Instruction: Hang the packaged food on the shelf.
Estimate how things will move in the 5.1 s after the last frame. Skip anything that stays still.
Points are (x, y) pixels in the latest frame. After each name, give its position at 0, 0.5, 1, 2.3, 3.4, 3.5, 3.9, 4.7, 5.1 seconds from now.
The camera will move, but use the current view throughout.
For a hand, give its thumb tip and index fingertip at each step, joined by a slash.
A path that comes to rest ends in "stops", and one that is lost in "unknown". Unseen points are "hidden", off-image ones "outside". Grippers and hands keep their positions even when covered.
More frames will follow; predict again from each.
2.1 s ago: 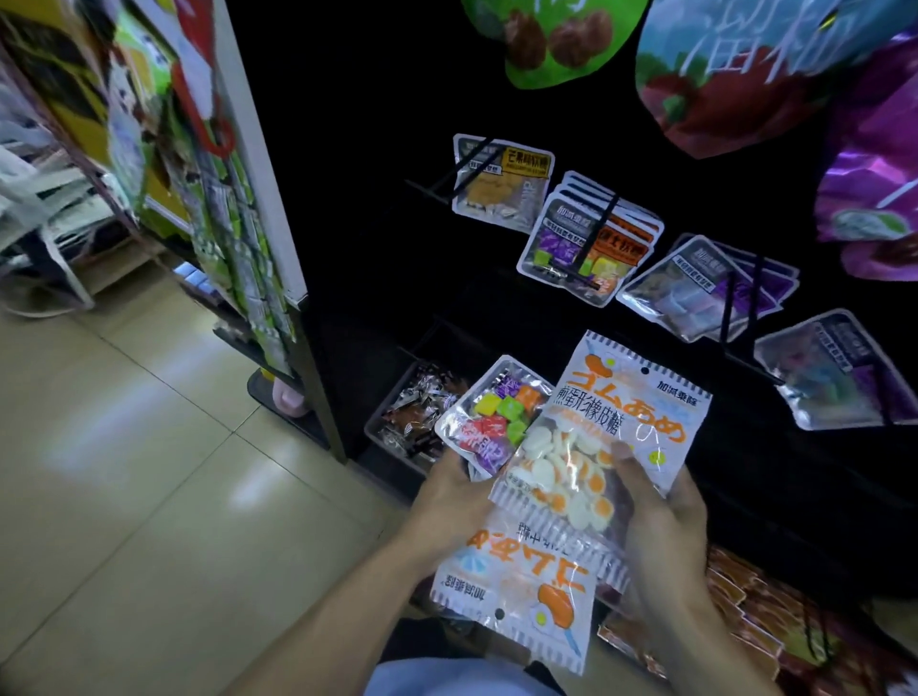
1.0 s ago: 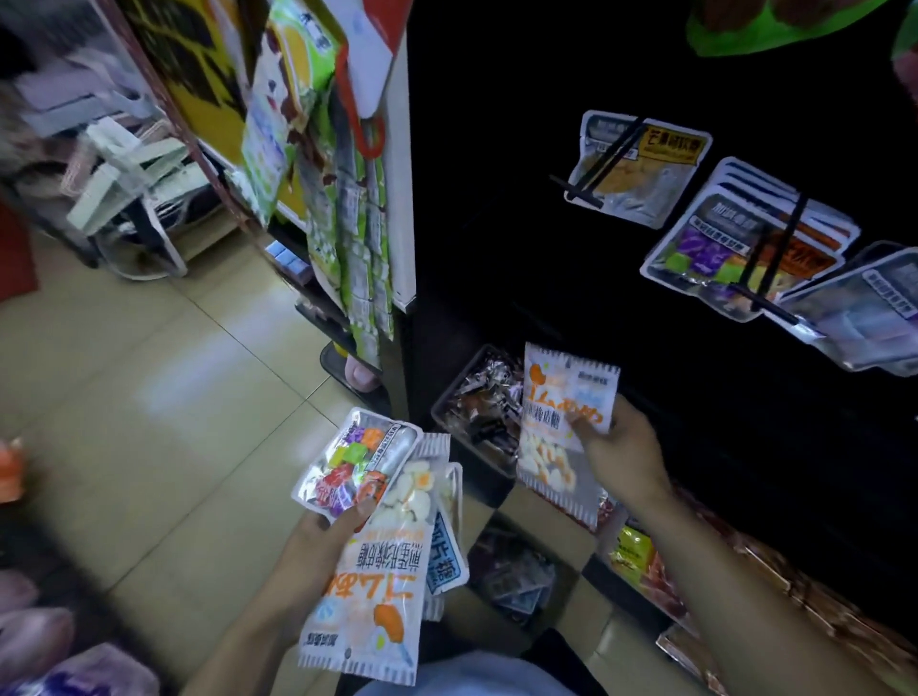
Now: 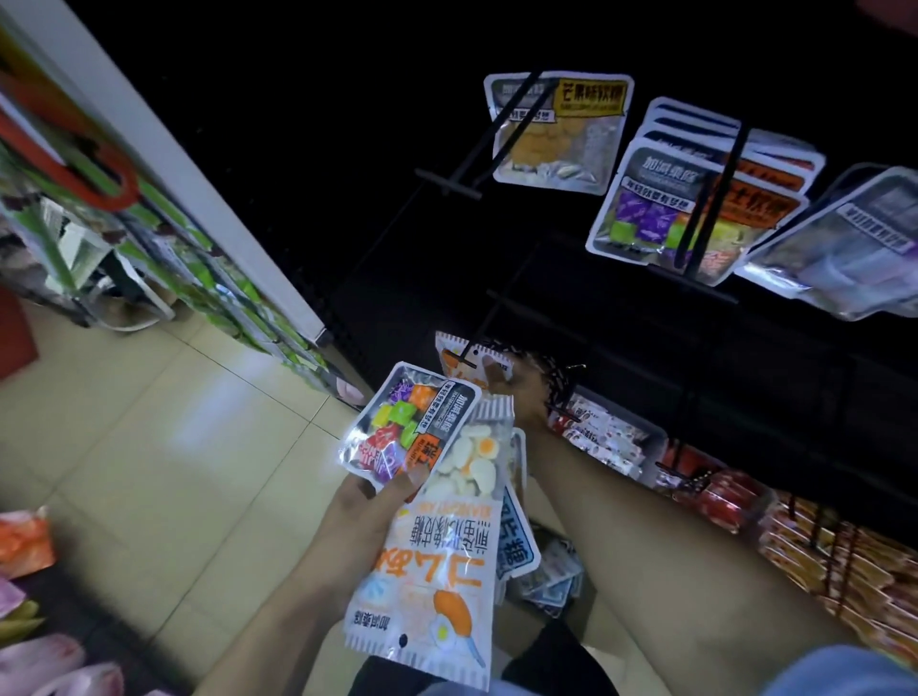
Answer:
white and orange egg gummy bag: (470, 362) (472, 357) (467, 355) (495, 313) (520, 301) stops
white and orange egg gummy bag: (438, 542) (429, 533) (425, 535) (430, 539) (612, 667) (625, 665) (596, 656) (619, 622) (533, 493)
colorful candy pack with orange label: (410, 426) (401, 420) (396, 426) (403, 422) (616, 480) (658, 447) (739, 505) (743, 522) (654, 312)
milk tablet pack with blue label: (516, 524) (511, 514) (503, 516) (514, 524) outside outside (694, 653) (713, 614) (612, 512)
left hand: (428, 464)/(424, 468) (424, 461)/(418, 476) (415, 464)/(412, 473) (421, 460)/(418, 461) (632, 605)/(607, 534) (645, 626)/(614, 535) (615, 612)/(582, 570) (630, 576)/(566, 532) (541, 447)/(509, 420)
right hand: (488, 358)/(487, 365) (487, 349)/(484, 356) (485, 331)/(478, 358) (525, 316)/(507, 313) (628, 477)/(671, 459) (679, 451)/(715, 441) (780, 469)/(747, 470) (800, 512)/(791, 486) (703, 286)/(699, 268)

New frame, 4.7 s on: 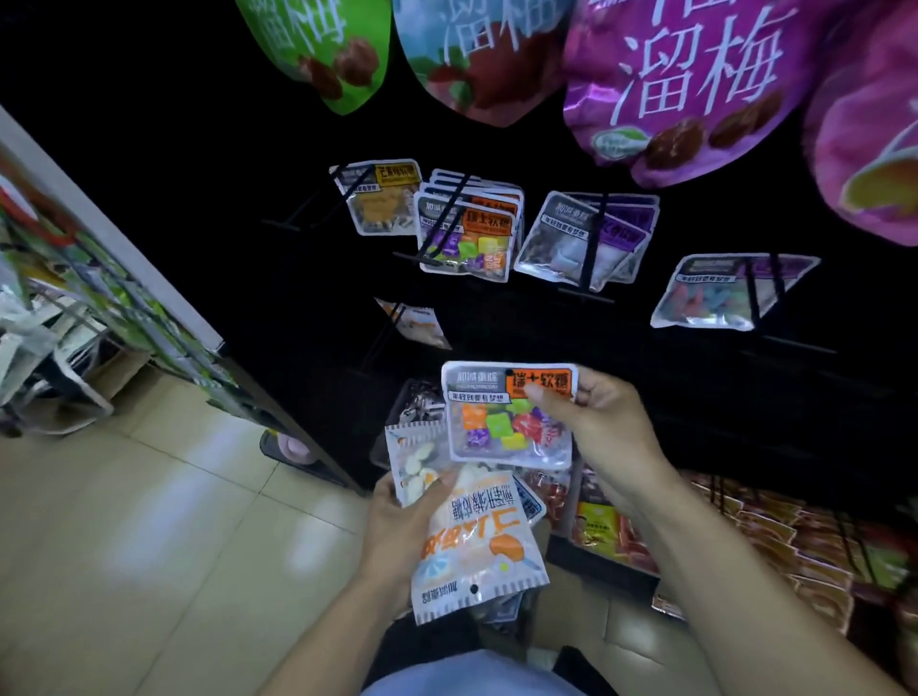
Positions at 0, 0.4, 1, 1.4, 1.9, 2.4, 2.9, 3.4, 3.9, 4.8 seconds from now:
white and orange egg gummy bag: (465, 524) (404, 452) (385, 431) (378, 433) (401, 423) (465, 406) (442, 465) (422, 417) (466, 409) (369, 375)
colorful candy pack with orange label: (509, 413) (433, 288) (424, 284) (456, 241) (448, 239) stops
milk tablet pack with blue label: (529, 502) (455, 446) (436, 419) (432, 420) (410, 434) (389, 447) (373, 456) (356, 467) (356, 471) (319, 462)
milk tablet pack with blue label: hidden hidden hidden hidden hidden (376, 388) (361, 394) (340, 387) (325, 427) (290, 409)
white and orange egg gummy bag: hidden hidden hidden hidden hidden (371, 363) (370, 370) (340, 363) (328, 405) (303, 387)
left hand: (461, 480)/(428, 472) (397, 407)/(383, 400) (377, 388)/(370, 381) (360, 397)/(354, 390) (386, 393)/(370, 381) (395, 416)/(376, 393) (371, 412)/(375, 397) (364, 407)/(351, 392) (333, 457)/(325, 434) (301, 439)/(295, 416)
right hand: (527, 392)/(526, 380) (454, 268)/(452, 259) (453, 261)/(449, 260) (479, 228)/(489, 224) (383, 399)/(423, 389) (475, 369)/(490, 365) (459, 445)/(455, 389) (441, 440)/(459, 412) (470, 370)/(469, 360) (379, 372)/(387, 366)

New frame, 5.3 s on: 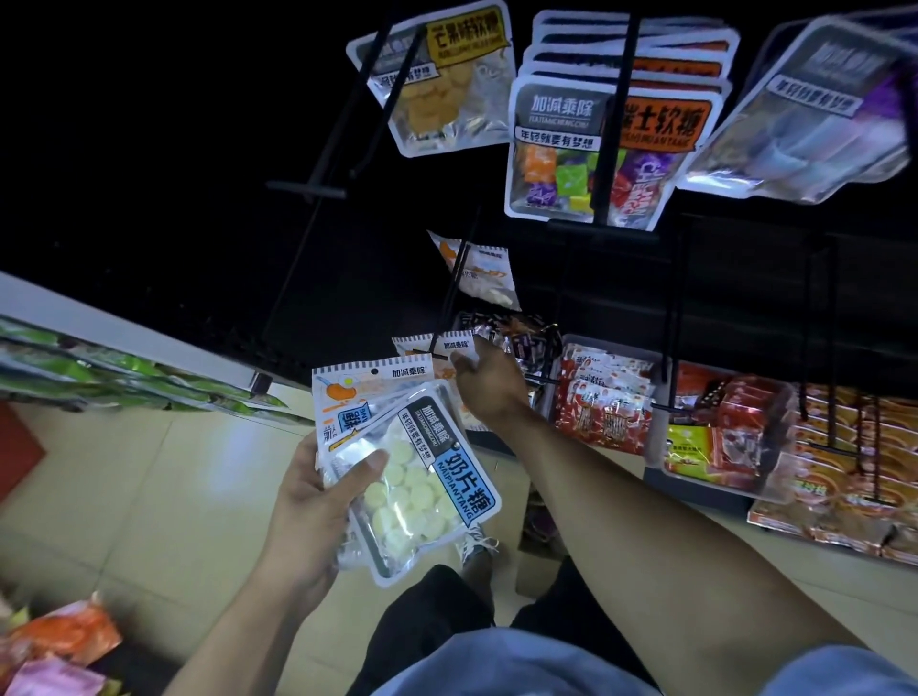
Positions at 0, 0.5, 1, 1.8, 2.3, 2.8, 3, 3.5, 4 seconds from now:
white and orange egg gummy bag: (445, 359) (451, 352) (452, 345) (466, 271) stops
milk tablet pack with blue label: (415, 484) (417, 474) (413, 477) (450, 460) (600, 441) (664, 404) (750, 407) outside outside
mango candy pack with yellow label: hidden hidden hidden hidden (507, 426) (529, 411) (582, 406) (773, 430) outside
milk tablet pack with blue label: (357, 422) (358, 413) (356, 415) (394, 386) (516, 352) (515, 341) (545, 332) (720, 330) outside
white and orange egg gummy bag: (366, 386) (366, 378) (364, 380) (387, 353) (500, 319) (544, 304) (584, 300) (804, 312) outside
left hand: (384, 461)/(372, 432) (383, 452)/(369, 422) (381, 458)/(367, 424) (419, 438)/(390, 396) (532, 428)/(495, 369) (571, 414)/(547, 372) (600, 402)/(572, 362) (768, 417)/(751, 369) outside
right hand: (453, 355)/(458, 344) (463, 337)/(479, 320) (469, 332)/(480, 329) (439, 426)/(476, 381) (645, 434)/(675, 443) (709, 432)/(687, 407) (786, 438)/(772, 412) outside outside

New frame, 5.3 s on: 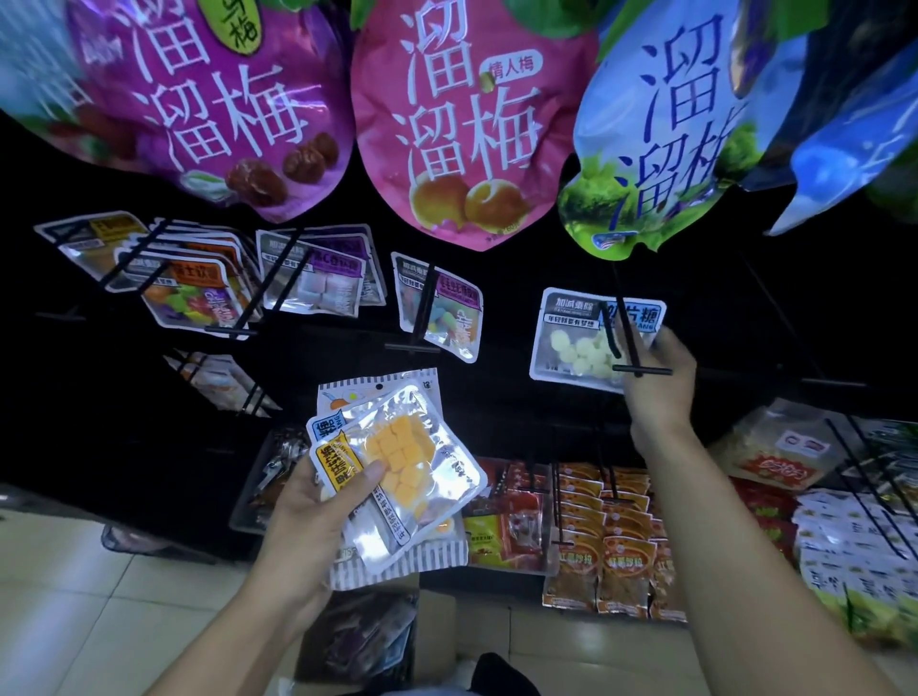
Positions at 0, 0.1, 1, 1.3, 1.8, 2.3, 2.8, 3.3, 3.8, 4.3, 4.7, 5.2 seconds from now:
milk tablet pack with blue label: (595, 340) (591, 322) (580, 307) stops
mango candy pack with yellow label: (397, 475) (395, 477) (269, 478) (231, 483) (157, 484) (127, 463) (178, 456) (228, 449) (311, 490) (434, 443) (632, 457) (761, 419)
milk tablet pack with blue label: (339, 425) (333, 427) (184, 446) (145, 449) (70, 447) (48, 416) (108, 408) (167, 405) (252, 448) (333, 473) (527, 446) (625, 454)
white and orange egg gummy bag: (376, 393) (372, 392) (227, 402) (187, 405) (115, 404) (94, 380) (149, 376) (195, 374) (264, 407) (309, 479) (505, 461) (607, 478)
left hand: (384, 473)/(373, 443) (380, 475)/(369, 444) (240, 481)/(237, 459) (203, 483)/(199, 460) (121, 482)/(123, 458) (95, 454)/(76, 434) (131, 457)/(158, 428) (211, 455)/(200, 426) (261, 498)/(258, 446) (313, 488)/(311, 440) (515, 465)/(501, 412) (615, 474)/(579, 427)
right hand: (623, 317)/(618, 337) (616, 303)/(618, 320) (469, 284)/(469, 292) (387, 350)/(398, 346) (333, 289)/(362, 283) (340, 303)/(345, 315) (345, 336)/(349, 324) (232, 466)/(263, 449) (295, 464)/(331, 461) (444, 443)/(456, 431) (657, 476)/(651, 446) (807, 399)/(782, 390)

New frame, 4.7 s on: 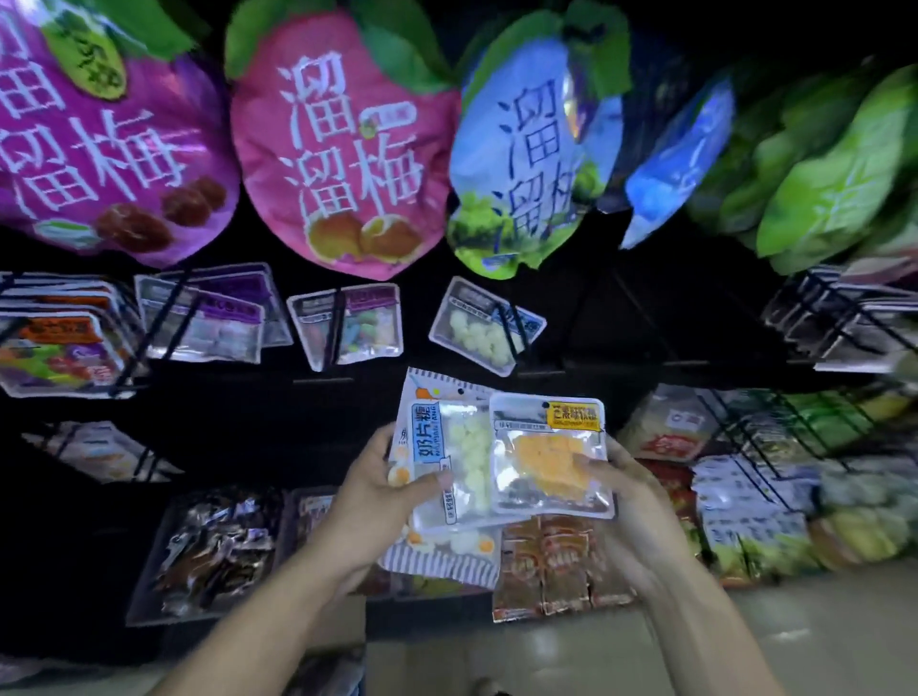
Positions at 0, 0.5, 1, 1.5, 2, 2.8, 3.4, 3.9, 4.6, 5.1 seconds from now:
mango candy pack with yellow label: (551, 455) (644, 403) (638, 396) (593, 317) (587, 304) stops
milk tablet pack with blue label: (456, 462) (544, 453) (535, 465) (524, 469) (496, 482) (519, 419) (487, 482) (517, 413) (502, 364) (505, 345)
white and orange egg gummy bag: (438, 481) (532, 478) (526, 487) (520, 496) (481, 510) (435, 533) (452, 515) (474, 518) (457, 513) (444, 506)
left hand: (447, 482)/(428, 433) (539, 473)/(501, 435) (536, 482)/(493, 448) (522, 494)/(483, 460) (487, 511)/(447, 470) (434, 537)/(402, 497) (465, 516)/(427, 464) (475, 517)/(446, 468) (454, 518)/(425, 478) (439, 513)/(410, 475)
right hand: (573, 468)/(566, 442) (676, 381)/(657, 376) (663, 371)/(650, 365) (613, 296)/(609, 304) (521, 469)/(522, 462) (542, 425)/(544, 412) (512, 494)/(514, 479) (561, 401)/(573, 402) (546, 362)/(553, 362) (552, 295)/(523, 307)

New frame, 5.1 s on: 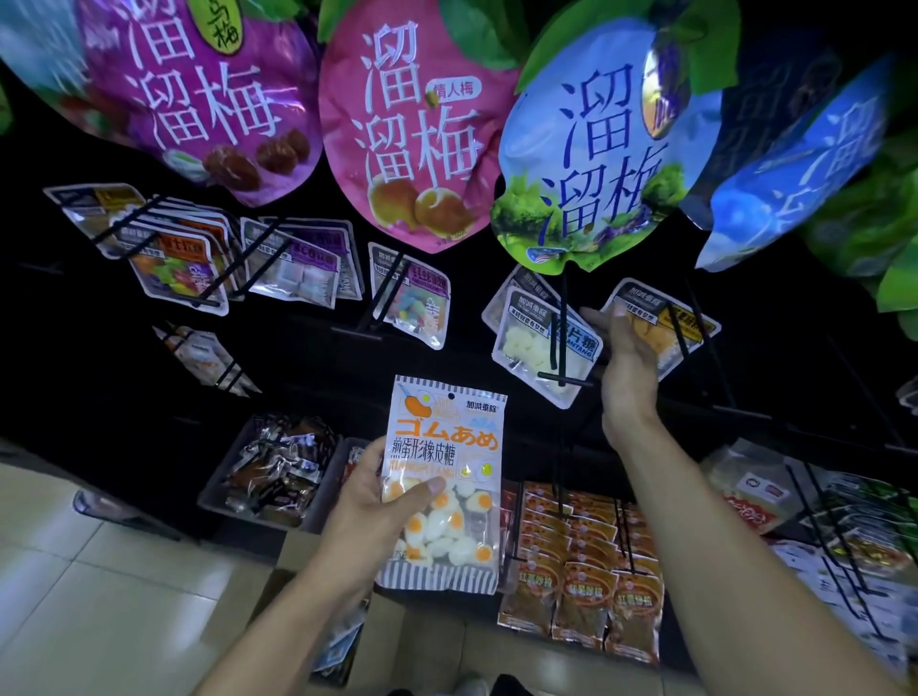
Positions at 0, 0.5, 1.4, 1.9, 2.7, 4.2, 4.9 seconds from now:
white and orange egg gummy bag: (442, 484) (444, 486) (450, 493) (317, 528) (228, 468) (225, 431) (268, 358)
left hand: (435, 488)/(420, 444) (437, 490)/(417, 444) (433, 505)/(428, 460) (314, 549)/(320, 532) (225, 467)/(218, 472) (231, 446)/(201, 415) (244, 518)/(235, 487)
right hand: (608, 304)/(576, 312) (578, 327)/(590, 319) (489, 459)/(486, 446) (328, 467)/(326, 471) (244, 438)/(240, 444) (245, 405)/(235, 408) (291, 342)/(291, 332)

